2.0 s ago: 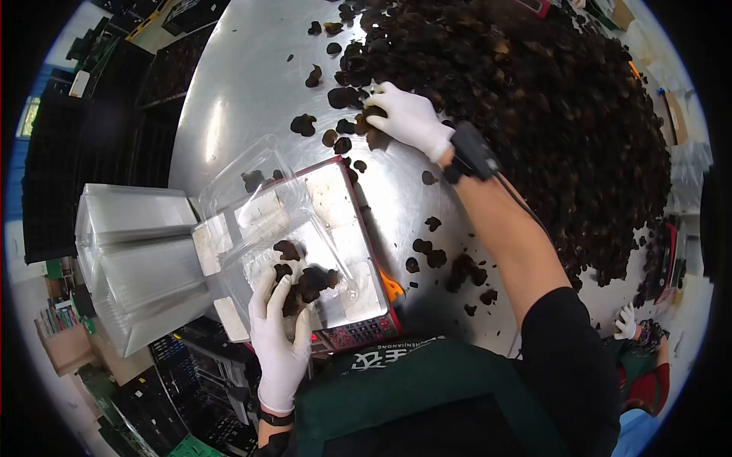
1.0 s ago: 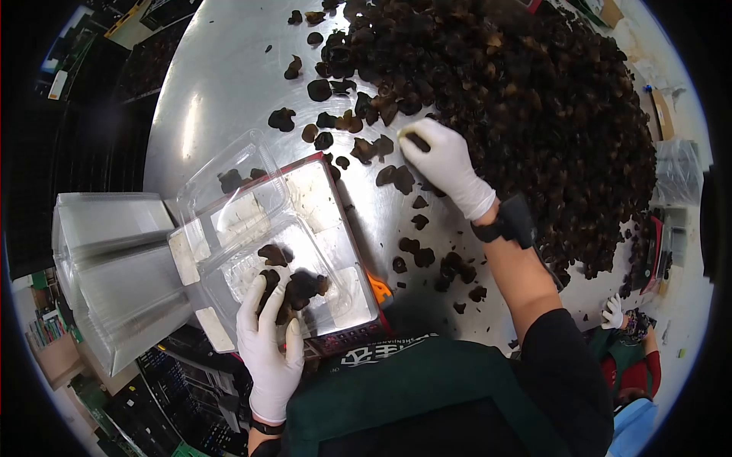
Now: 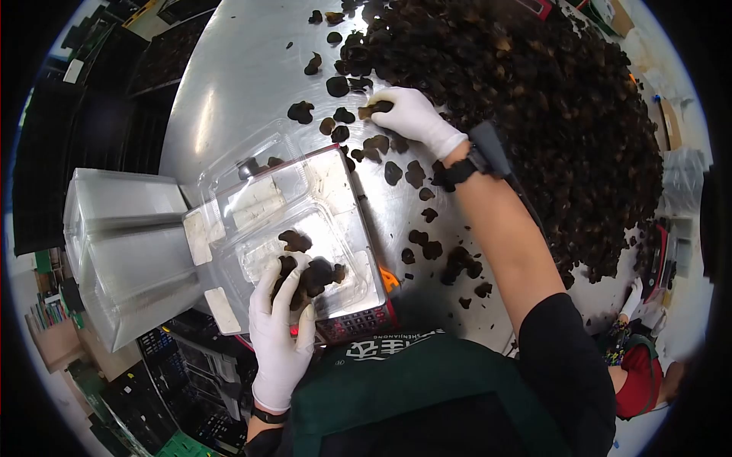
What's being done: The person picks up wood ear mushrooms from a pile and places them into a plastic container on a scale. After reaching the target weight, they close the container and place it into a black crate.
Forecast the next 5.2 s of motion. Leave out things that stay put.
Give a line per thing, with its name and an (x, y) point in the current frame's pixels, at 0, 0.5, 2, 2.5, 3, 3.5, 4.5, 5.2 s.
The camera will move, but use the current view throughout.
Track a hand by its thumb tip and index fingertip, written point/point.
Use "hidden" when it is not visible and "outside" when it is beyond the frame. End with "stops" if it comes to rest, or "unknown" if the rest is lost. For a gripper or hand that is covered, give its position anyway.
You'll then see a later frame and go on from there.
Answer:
handful of wood ear mushrooms: (376, 109) (255, 259) (285, 251) (285, 251) (285, 251) (285, 251) hidden hidden
handful of wood ear mushrooms: hidden hidden hidden hidden (443, 173) (393, 169) (277, 277) hidden
left hand: (301, 310)/(295, 272) (241, 289)/(224, 260) (403, 343)/(422, 311) (301, 303)/(300, 278) (301, 300)/(301, 275) (275, 305)/(270, 278) (194, 324)/(176, 306) (293, 298)/(287, 266)
right hand: (375, 117)/(368, 104) (269, 304)/(236, 266) (431, 292)/(399, 310) (522, 304)/(523, 290) (435, 164)/(434, 156) (381, 175)/(383, 171) (273, 292)/(264, 264) (460, 284)/(469, 253)

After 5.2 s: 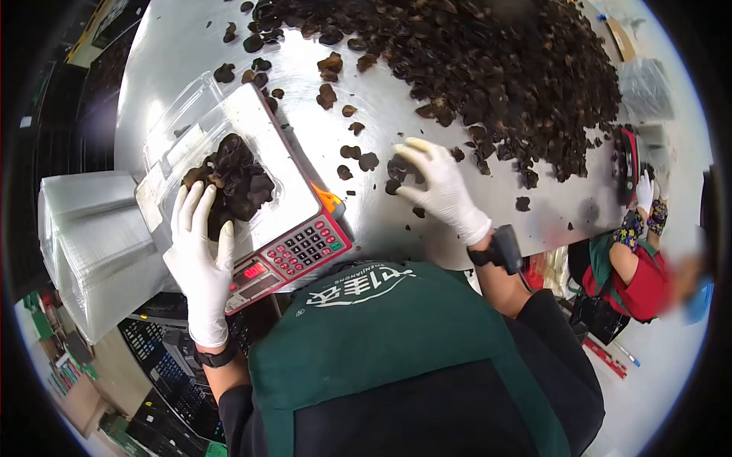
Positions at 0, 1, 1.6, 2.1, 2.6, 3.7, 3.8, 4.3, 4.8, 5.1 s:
handful of wood ear mushrooms: (400, 171) (358, 154) (430, 159) (460, 149) (438, 104) (421, 102) (381, 110) (212, 189) stops
left hand: (227, 222)/(212, 185) (221, 240)/(202, 201) (212, 236)/(197, 197) (216, 237)/(204, 200) (214, 241)/(200, 204) (209, 243)/(192, 208) (205, 245)/(185, 212) (216, 244)/(188, 212) (156, 242)/(135, 218) (180, 189)/(170, 180)
right hand: (404, 188)/(402, 151) (359, 169)/(345, 146) (413, 166)/(409, 158) (454, 148)/(465, 141) (438, 103)/(441, 87) (421, 96)/(408, 94) (377, 112)/(358, 106) (220, 214)/(178, 180) (221, 155)/(186, 142) (256, 144)/(229, 122)

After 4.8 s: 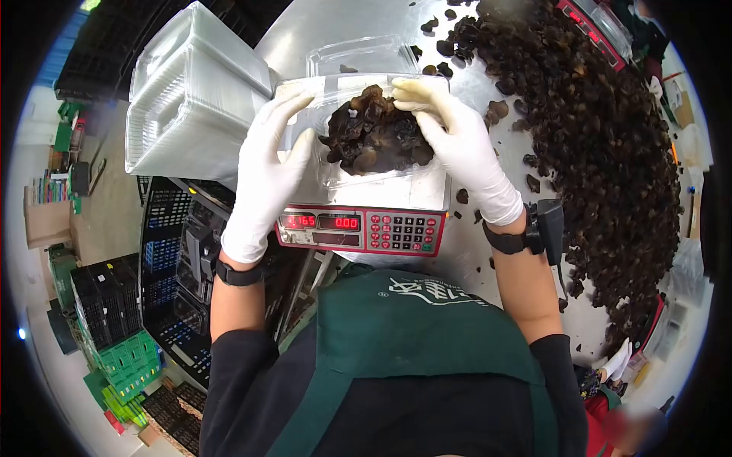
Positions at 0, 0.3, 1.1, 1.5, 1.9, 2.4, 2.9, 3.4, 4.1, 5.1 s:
handful of wood ear mushrooms: hidden hidden hidden (481, 162) (488, 130) (410, 50) (353, 67) (424, 59) (430, 28) (370, 131)
left hand: (310, 134)/(311, 98) (348, 112)/(349, 98) (283, 85)/(281, 72) (296, 84)/(298, 69) (335, 105)/(333, 67) (328, 117)/(326, 87) (321, 117)/(305, 91) (317, 128)/(311, 97) (326, 105)/(297, 83) (281, 157)/(259, 117)
right hand: (425, 116)/(404, 83) (450, 130)/(440, 98) (473, 142)/(468, 117) (477, 165)/(471, 153) (498, 134)/(488, 122) (415, 49)/(408, 47) (366, 75)/(339, 56) (432, 61)/(419, 53) (426, 25)/(421, 22) (360, 143)/(346, 115)

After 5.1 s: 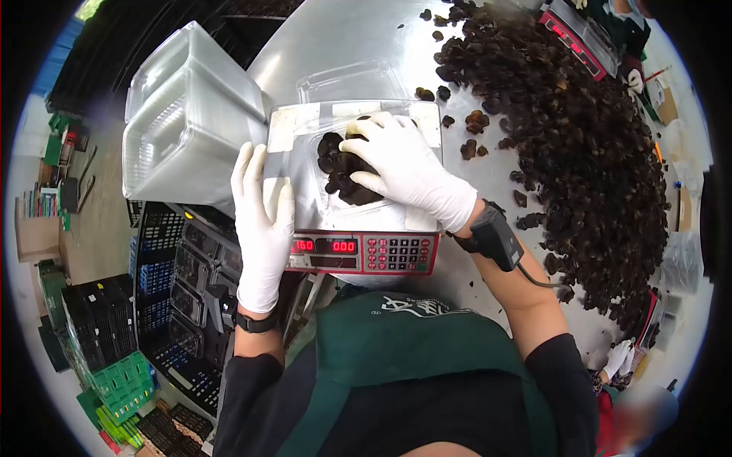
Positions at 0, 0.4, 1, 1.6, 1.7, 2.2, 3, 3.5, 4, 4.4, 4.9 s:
clear plastic clamshell container: (359, 142) (359, 142) (367, 140) (373, 158) (370, 159) (365, 159) (366, 147) (371, 139) (371, 139) (371, 143) (387, 167)
large brown wood ear mushroom: hidden hidden hidden hidden hidden hidden (436, 129) (409, 150) (498, 215) (492, 230) (485, 219)
left hand: (284, 186)/(261, 146) (267, 179)/(251, 137) (311, 113)/(299, 93) (320, 207)/(330, 176) (319, 210)/(312, 165) (306, 177)/(273, 120) (306, 115)/(291, 88) (390, 178)/(394, 132) (305, 144)/(305, 122) (311, 107)/(298, 85) (287, 181)/(314, 149)
right hand: (358, 170)/(344, 144) (469, 169)/(464, 148) (467, 209)/(461, 195) (443, 176)/(436, 151) (432, 178)/(427, 150) (443, 144)/(441, 140) (430, 125)/(422, 124) (413, 147)/(403, 143) (493, 220)/(486, 202) (487, 236)/(484, 226) (481, 231)/(469, 206)

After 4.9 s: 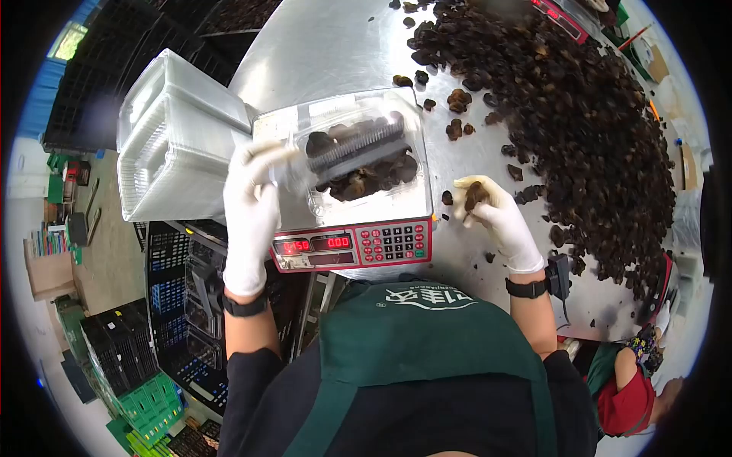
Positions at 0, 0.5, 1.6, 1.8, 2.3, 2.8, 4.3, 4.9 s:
clear plastic clamshell container: (357, 155) (354, 156) (347, 168) (347, 168) (271, 281) (233, 346) hidden hidden
large brown wood ear mushroom: (475, 197) (446, 169) (472, 243) (443, 250) (382, 284) (416, 260) hidden hidden
left hand: (267, 184)/(288, 150) (316, 209)/(294, 169) (250, 167)/(231, 128) (311, 118)/(298, 91) (250, 295)/(250, 268) (237, 365)/(234, 354) (364, 221)/(367, 200) (427, 272)/(453, 251)
right hand: (472, 210)/(457, 185) (419, 170)/(426, 183) (459, 228)/(447, 230) (424, 233)/(412, 238) (356, 261)/(356, 269) (396, 241)/(386, 248) (572, 296)/(583, 291) (586, 267)/(588, 256)

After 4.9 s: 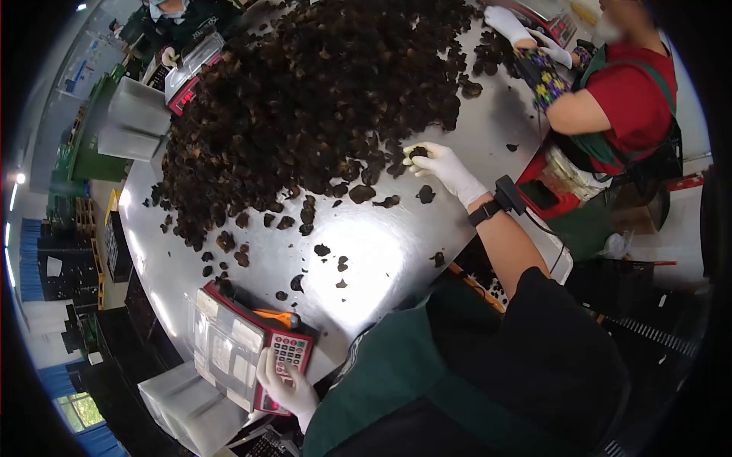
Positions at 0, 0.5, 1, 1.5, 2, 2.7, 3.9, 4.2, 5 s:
small wood ear mushroom scraps: (419, 152) (391, 156) (494, 206) hidden hidden hidden hidden hidden hidden
left hand: (284, 366)/(268, 350) (302, 362)/(291, 349) (338, 338)/(335, 325) (347, 331)/(345, 318) (341, 323)/(340, 315) (340, 321)/(341, 314) (361, 323)/(355, 309) (374, 325)/(368, 308) (340, 321)/(339, 313)
right hand: (414, 160)/(405, 150) (378, 145)/(381, 154) (491, 193)/(477, 178) (373, 197)/(368, 191) (454, 199)/(452, 174) (292, 194)/(284, 167) (251, 100)/(258, 78) (194, 148)/(199, 130) (276, 202)/(254, 179)

